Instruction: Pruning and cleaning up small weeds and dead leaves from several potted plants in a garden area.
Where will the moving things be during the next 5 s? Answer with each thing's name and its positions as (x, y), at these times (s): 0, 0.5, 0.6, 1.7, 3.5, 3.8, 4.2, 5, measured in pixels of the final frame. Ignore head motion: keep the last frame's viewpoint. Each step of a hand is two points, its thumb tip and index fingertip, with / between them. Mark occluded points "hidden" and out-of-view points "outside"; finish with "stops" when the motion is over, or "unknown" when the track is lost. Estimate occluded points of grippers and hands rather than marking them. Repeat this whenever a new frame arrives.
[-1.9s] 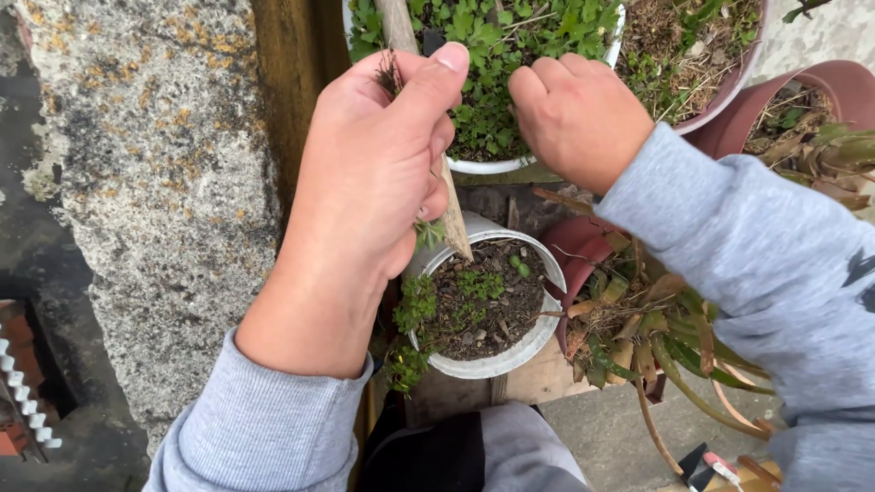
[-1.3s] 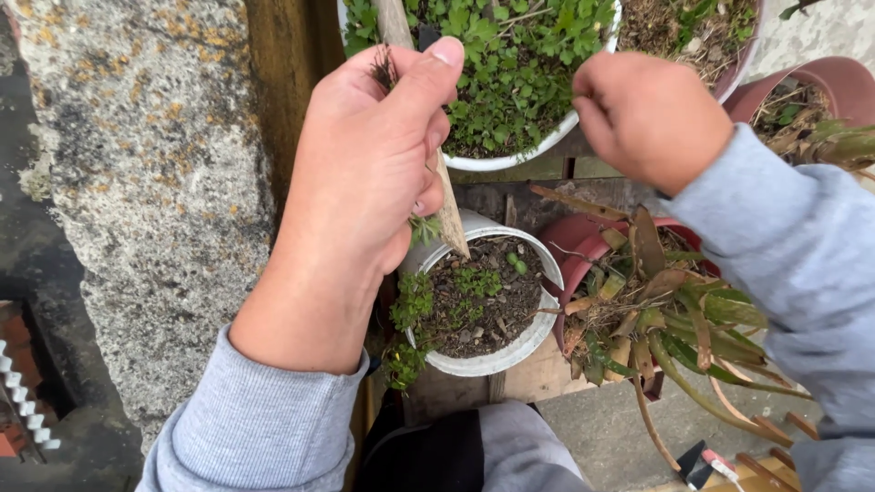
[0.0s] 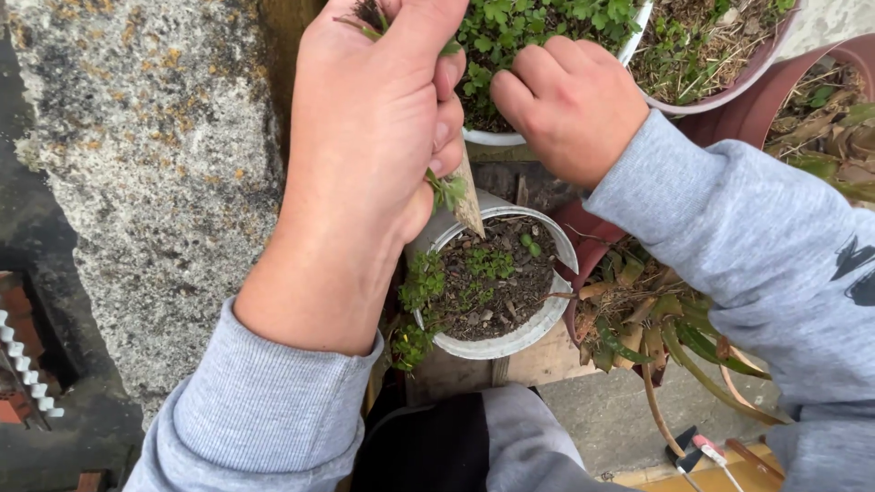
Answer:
bunch of leafy green weeds with roots: (444, 189) (443, 195) (457, 208) (455, 215) hidden (449, 304) outside outside
left hand: outside/(416, 27) outside/(443, 42) outside/(467, 56) (509, 1)/(487, 64) unknown

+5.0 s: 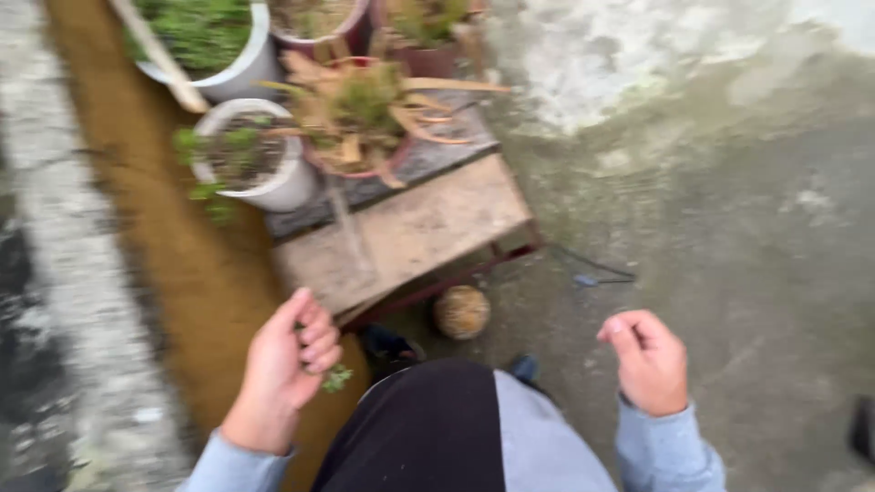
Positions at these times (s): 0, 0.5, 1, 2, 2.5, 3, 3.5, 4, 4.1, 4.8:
bunch of leafy green weeds with roots: (335, 377) (648, 339) (732, 124) outside outside outside hidden hidden hidden hidden
left hand: (306, 290)/(308, 318) (630, 245)/(630, 273) (725, 50)/(721, 69) outside outside outside outside outside outside outside
right hand: (618, 326)/(611, 331) (842, 363)/(829, 362) outside outside outside outside outside outside outside outside

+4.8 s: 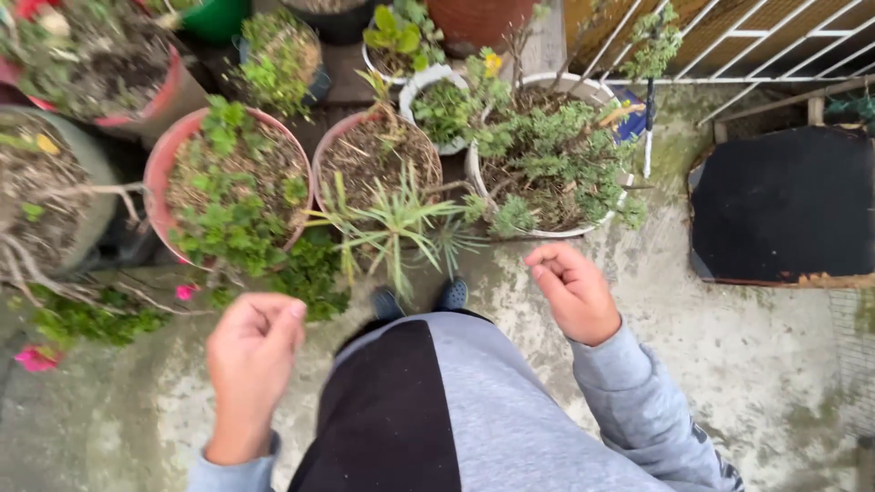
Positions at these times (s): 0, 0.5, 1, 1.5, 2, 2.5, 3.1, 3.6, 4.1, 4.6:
left hand: (296, 306)/(293, 313) (347, 283)/(346, 292) (486, 223)/(479, 220) (518, 223)/(514, 219) (538, 221)/(530, 216) (509, 240)/(501, 235) (477, 258)/(470, 250) (447, 273)/(442, 265) (450, 264)/(446, 256) (472, 252)/(467, 245)
right hand: (536, 271)/(530, 262) (546, 277)/(543, 277) (686, 213)/(687, 205) (681, 161)/(682, 152) (676, 102)/(670, 86) outside outside outside outside (572, 2)/outside

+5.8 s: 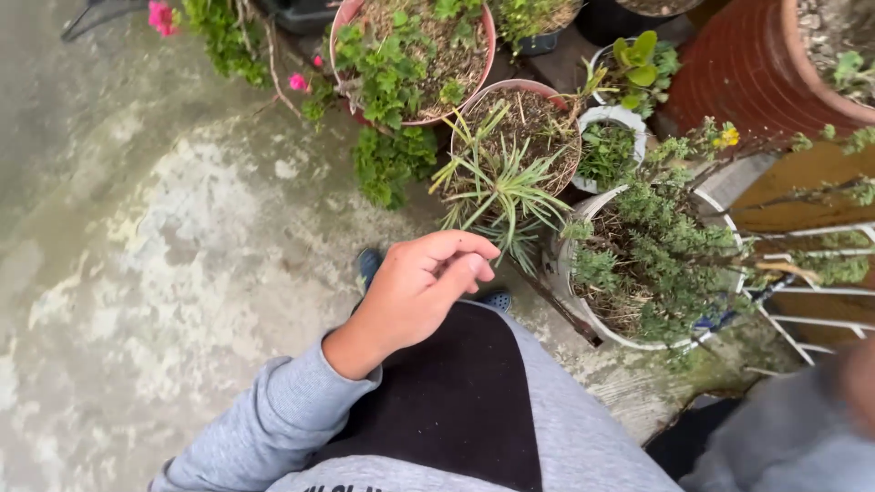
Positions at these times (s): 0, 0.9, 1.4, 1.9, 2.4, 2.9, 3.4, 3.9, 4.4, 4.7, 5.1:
left hand: (472, 260)/(488, 251) (188, 170)/(203, 177) (166, 74)/(175, 69) (269, 4)/(281, 9) outside outside stops
right hand: (778, 285)/(793, 280) (408, 278)/(411, 286) (380, 107)/(388, 100) (404, 34)/(412, 26) outside outside (382, 2)/outside outside (382, 1)/outside (384, 1)/outside outside

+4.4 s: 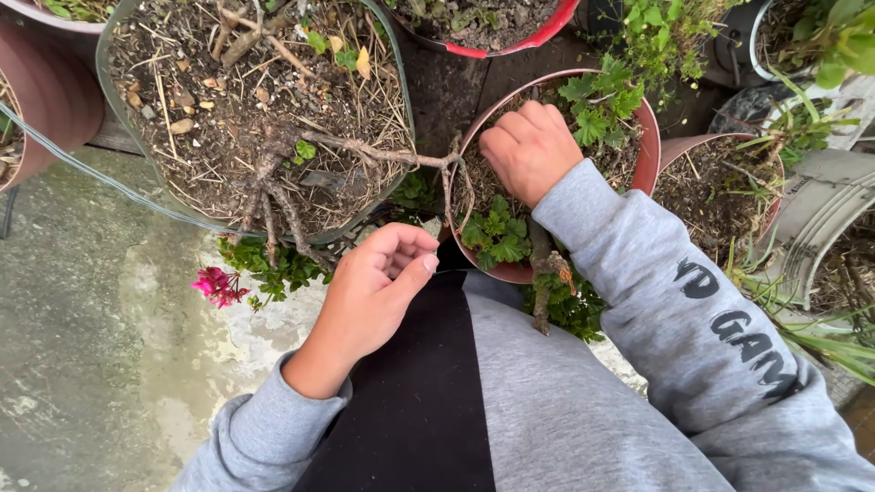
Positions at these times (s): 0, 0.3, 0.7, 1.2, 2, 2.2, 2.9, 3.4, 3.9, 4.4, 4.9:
left hand: (432, 261)/(434, 248) (436, 263)/(437, 249) (438, 265)/(439, 250) (433, 266)/(434, 251) (399, 202)/(389, 243) (408, 211)/(400, 247) (404, 225)/(400, 254) (466, 198)/(481, 220) (410, 199)/(405, 240) (416, 213)/(416, 248) (458, 210)/(481, 223)
right hand: (488, 153)/(487, 144) (495, 156)/(488, 127) (492, 149)/(489, 131) (505, 149)/(503, 142) (545, 151)/(550, 130) (517, 146)/(518, 112) (517, 136)/(521, 136) (478, 270)/(460, 248) (527, 155)/(531, 138) (489, 129)/(490, 120) (499, 248)/(496, 241)

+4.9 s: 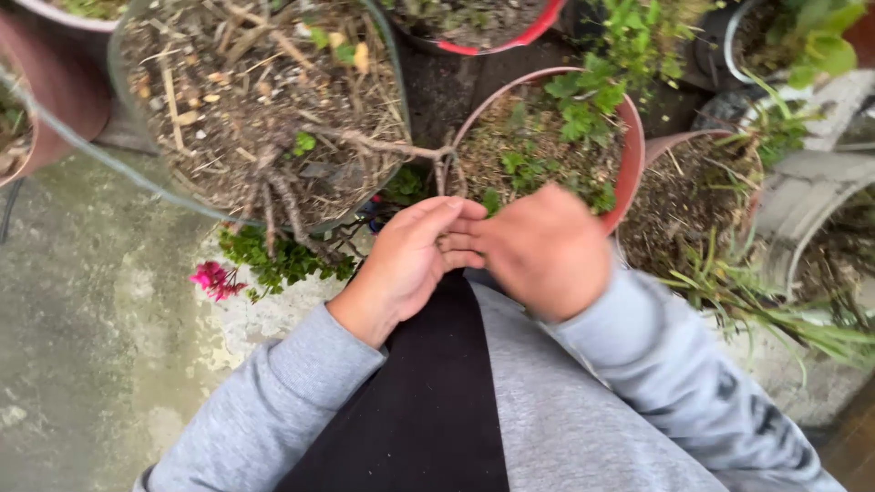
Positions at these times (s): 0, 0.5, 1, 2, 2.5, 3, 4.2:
small clump of tiny weed sprigs: (446, 242) (444, 236) (441, 230) (433, 241) (420, 249) (414, 257) (487, 228)
left hand: (452, 201)/(474, 214) (397, 166)/(393, 214) (448, 185)/(451, 216) (440, 200)/(442, 227) (426, 209)/(430, 237) (420, 219)/(425, 245) (480, 186)/(520, 199)
right hand: (491, 237)/(488, 229) (606, 197)/(610, 187) (585, 131)/(604, 113) (602, 156)/(606, 158) (551, 186)/(558, 177) (539, 180)/(556, 170) (543, 237)/(539, 217)

